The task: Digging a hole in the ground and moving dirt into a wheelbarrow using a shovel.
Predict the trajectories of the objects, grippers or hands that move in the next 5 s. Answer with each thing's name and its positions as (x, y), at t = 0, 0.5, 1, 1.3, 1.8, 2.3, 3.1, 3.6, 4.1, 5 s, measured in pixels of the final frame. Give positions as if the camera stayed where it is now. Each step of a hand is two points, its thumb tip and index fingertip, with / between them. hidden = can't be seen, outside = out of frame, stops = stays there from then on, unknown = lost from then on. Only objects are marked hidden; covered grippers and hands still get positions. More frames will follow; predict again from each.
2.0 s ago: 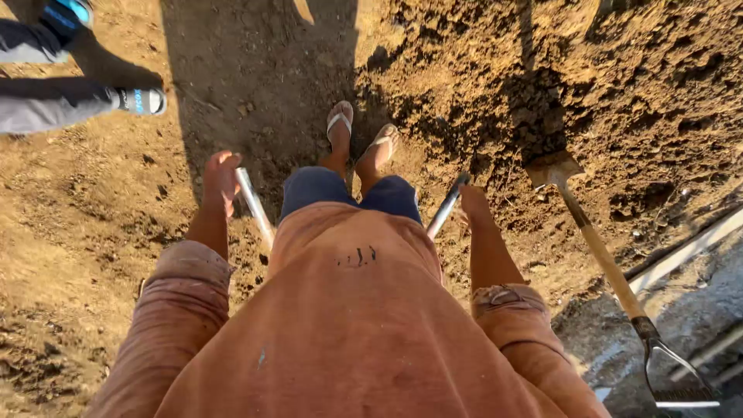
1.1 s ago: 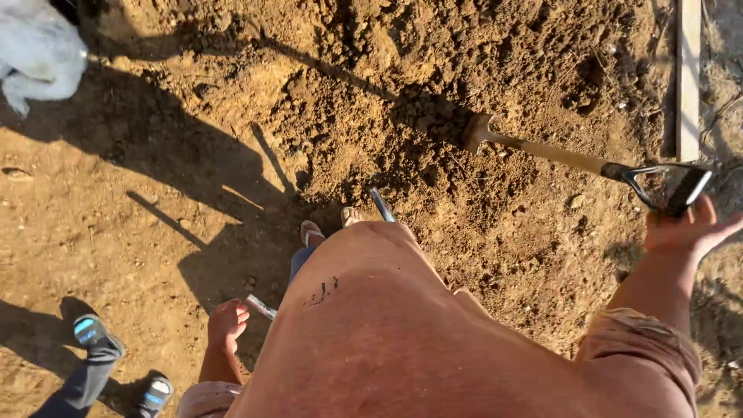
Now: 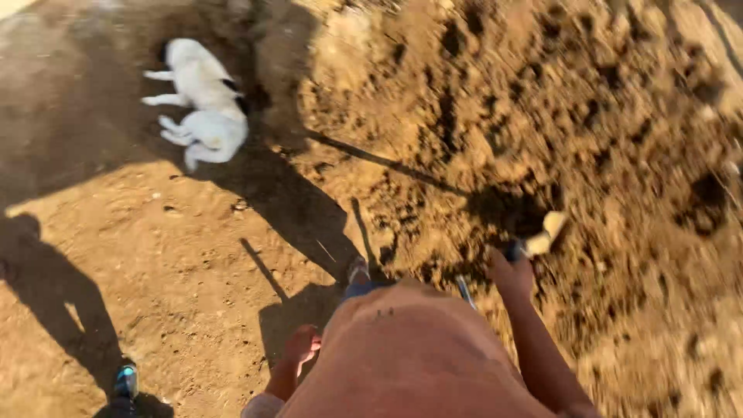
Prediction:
wooden-shafted shovel with black D-grip: (534, 245) (493, 246) (488, 235) (457, 230) (393, 190) (384, 193) (415, 159) (414, 164) (422, 155) (408, 174)
left hand: (312, 326)/(316, 334) (300, 239)/(300, 241) (449, 228)/(446, 247) (428, 215)/(427, 227) (363, 148)/(354, 155) (355, 132)/(348, 140) (341, 101)/(338, 116) (339, 102)/(333, 115) (367, 68)/(359, 79) (332, 113)/(327, 127)
right hand: (490, 249)/(495, 262) (437, 257)/(449, 262) (447, 232)/(448, 242) (403, 234)/(405, 237) (404, 212)/(406, 215) (402, 170)/(377, 169) (391, 129)/(374, 133) (386, 131)/(378, 134) (408, 107)/(402, 110) (401, 141)/(390, 147)

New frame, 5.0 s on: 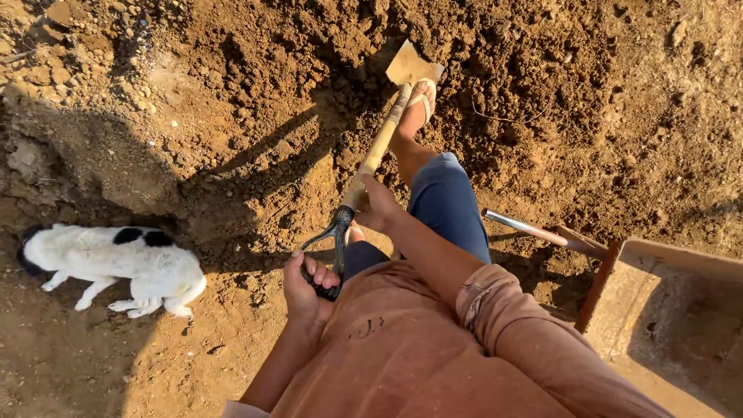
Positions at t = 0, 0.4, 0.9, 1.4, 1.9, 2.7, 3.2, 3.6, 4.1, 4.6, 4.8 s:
wooden-shafted shovel with black D-grip: (371, 163) (398, 108) (346, 161) (385, 128) (379, 121) (396, 104) (369, 104) (382, 106) (392, 59) (358, 135) (374, 122)
left hand: (292, 252)/(306, 272) (307, 188)/(321, 211) (256, 248)/(270, 257) (316, 219)/(328, 237) (301, 198)/(314, 215) (338, 178)/(349, 198) (270, 173)/(287, 188) (310, 169)/(322, 184) (307, 105)/(321, 125) (301, 185)/(312, 199) (327, 162)/(338, 179)
right hand: (358, 176)/(352, 185) (366, 122)/(364, 131) (353, 219)/(351, 222) (359, 152)/(358, 162) (353, 147)/(352, 158) (372, 129)/(370, 141) (327, 135)/(325, 147) (355, 126)/(346, 136) (356, 85)/(351, 97) (413, 184)/(405, 183) (439, 197)/(429, 196)

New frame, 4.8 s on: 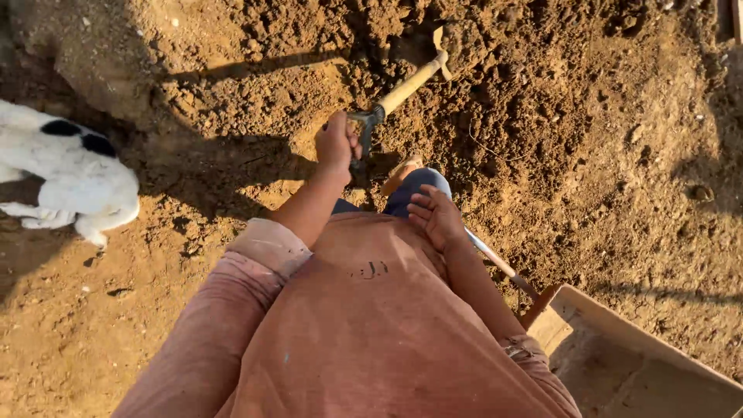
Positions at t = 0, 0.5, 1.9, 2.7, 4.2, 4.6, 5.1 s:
wooden-shafted shovel with black D-grip: (403, 91) (400, 75) (360, 186) (547, 243) (479, 145) (407, 137) (397, 135)
left hand: (342, 113)/(347, 133) (302, 110)/(311, 128) (226, 246)/(241, 254) (453, 137)/(447, 147) (359, 199)/(356, 229) (297, 220)/(305, 249) (294, 218)/(306, 250)
right hand: (432, 188)/(420, 186) (421, 158)/(416, 165) (387, 151)/(388, 156) (586, 263)/(579, 264) (473, 124)/(458, 129) (395, 148)/(383, 153) (381, 144)/(367, 157)

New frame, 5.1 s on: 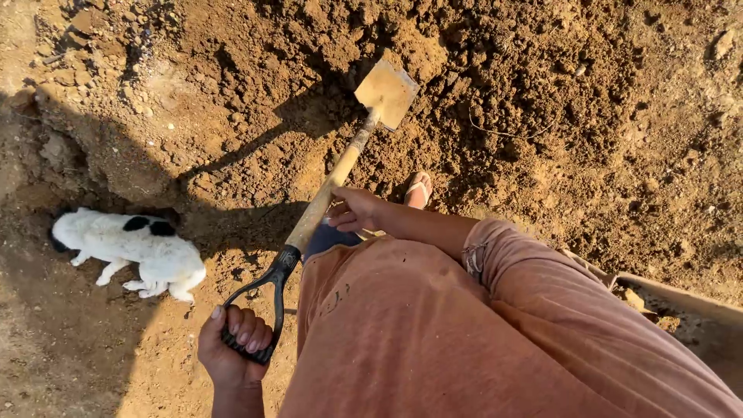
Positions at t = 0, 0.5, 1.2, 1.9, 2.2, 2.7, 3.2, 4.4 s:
wooden-shafted shovel with black D-grip: (331, 186) (294, 209) (302, 203) (318, 121) (300, 172) (294, 218) (284, 222) (320, 193)
left hand: (213, 311)/(231, 335) (205, 284)/(216, 303) (224, 281)/(227, 298) (186, 137)/(186, 167) (202, 250)/(203, 268) (216, 304)/(214, 317) (180, 299)/(176, 319) (251, 257)/(245, 272)
right hand: (335, 190)/(329, 203) (293, 207)/(291, 222) (296, 194)/(293, 196) (292, 112)/(291, 120) (279, 177)/(279, 182) (288, 213)/(287, 221) (274, 213)/(277, 217) (317, 190)/(312, 200)

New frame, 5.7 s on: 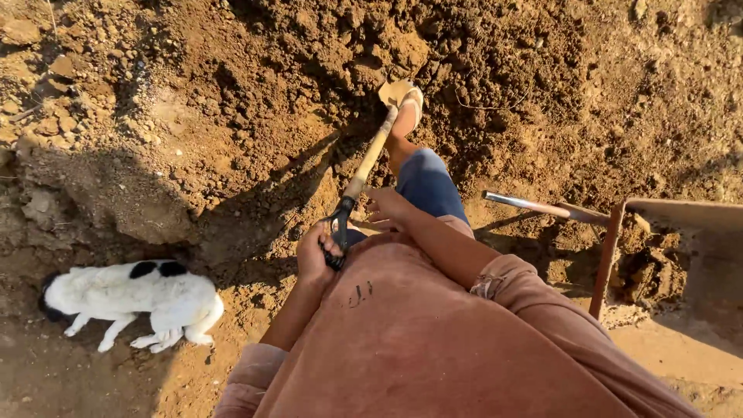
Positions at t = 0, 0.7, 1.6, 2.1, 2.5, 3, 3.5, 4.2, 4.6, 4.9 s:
wooden-shafted shovel with black D-grip: (366, 166) (346, 81) (373, 119) (338, 82) (323, 100) (319, 135) (337, 157) (380, 202) (426, 193) (548, 165)
left hand: (320, 226)/(319, 238) (275, 87)/(274, 101) (316, 129)/(317, 143) (254, 52)/(260, 60) (254, 96)/(260, 110) (252, 171)/(254, 177) (259, 226)/(271, 236) (313, 300)/(329, 306) (296, 248)/(309, 262) (394, 140)/(393, 158)
right hand: (366, 190)/(367, 198) (309, 94)/(301, 111) (490, 233)/(479, 234) (481, 223)/(486, 224) (478, 236)/(479, 234) (501, 266)/(503, 262) (382, 140)/(386, 147) (389, 162)/(390, 165) (462, 154)/(460, 159) (607, 157)/(604, 164)

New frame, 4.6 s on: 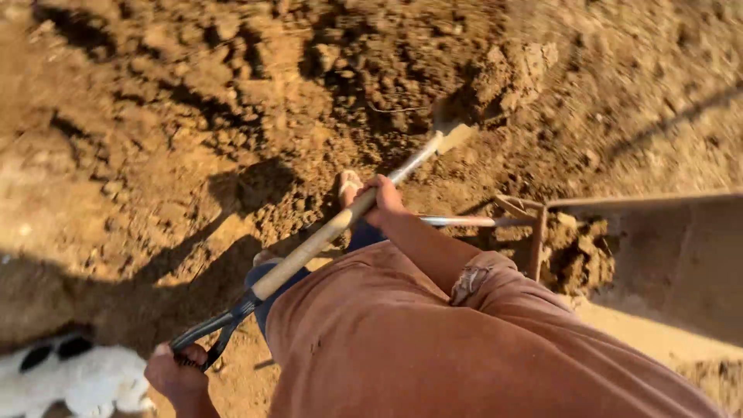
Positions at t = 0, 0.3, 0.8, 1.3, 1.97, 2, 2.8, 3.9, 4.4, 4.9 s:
wooden-shafted shovel with black D-grip: (329, 232) (451, 200) (532, 206) (405, 195) (375, 204) (374, 204) (310, 236) (290, 315) outside (252, 392)
left hand: (165, 334)/(188, 344) (242, 210)/(254, 222) (356, 227)/(352, 224) (373, 335)/(335, 325) (372, 256)/(353, 259) (371, 254)/(352, 258) (296, 284)/(284, 283) (289, 363)/(272, 364) outside outside
right hand: (371, 176)/(370, 181) (521, 176)/(520, 182) (599, 181)/(592, 191) (420, 147)/(406, 150) (380, 160)/(367, 171) (378, 159)/(366, 170) (340, 174)/(331, 184) (334, 281)/(321, 279) (437, 295)/(428, 293) (376, 277)/(375, 272)

